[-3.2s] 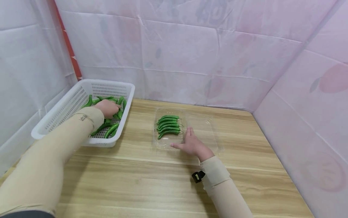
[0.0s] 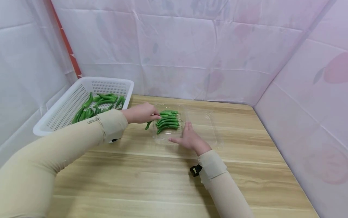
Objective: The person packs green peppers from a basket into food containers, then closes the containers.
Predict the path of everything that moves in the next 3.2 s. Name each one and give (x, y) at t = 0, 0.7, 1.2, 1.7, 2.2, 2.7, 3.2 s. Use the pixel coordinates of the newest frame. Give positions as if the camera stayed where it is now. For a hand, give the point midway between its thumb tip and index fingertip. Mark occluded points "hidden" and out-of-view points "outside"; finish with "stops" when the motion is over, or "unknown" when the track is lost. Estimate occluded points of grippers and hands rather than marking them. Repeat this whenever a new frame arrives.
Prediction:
slender green pepper: (151, 121) (161, 129) (162, 130) (162, 131) (164, 131) (173, 133) hidden
left hand: (163, 121) (171, 129) (173, 131) (173, 131) (174, 132) (172, 135) unknown

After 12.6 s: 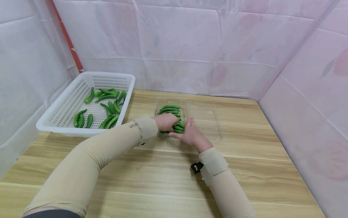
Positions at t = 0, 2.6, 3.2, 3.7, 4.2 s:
arched green pepper: (106, 122) (107, 119) (102, 116) (101, 111) (106, 100)
left hand: (178, 130) (103, 126) (98, 124) (95, 117) (97, 108)

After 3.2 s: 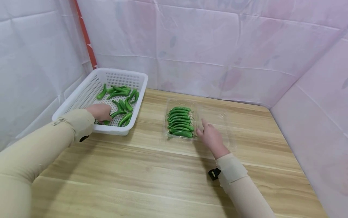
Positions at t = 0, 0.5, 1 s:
arched green pepper: (115, 114) (115, 109) (120, 98)
left hand: (111, 121) (108, 114) (111, 105)

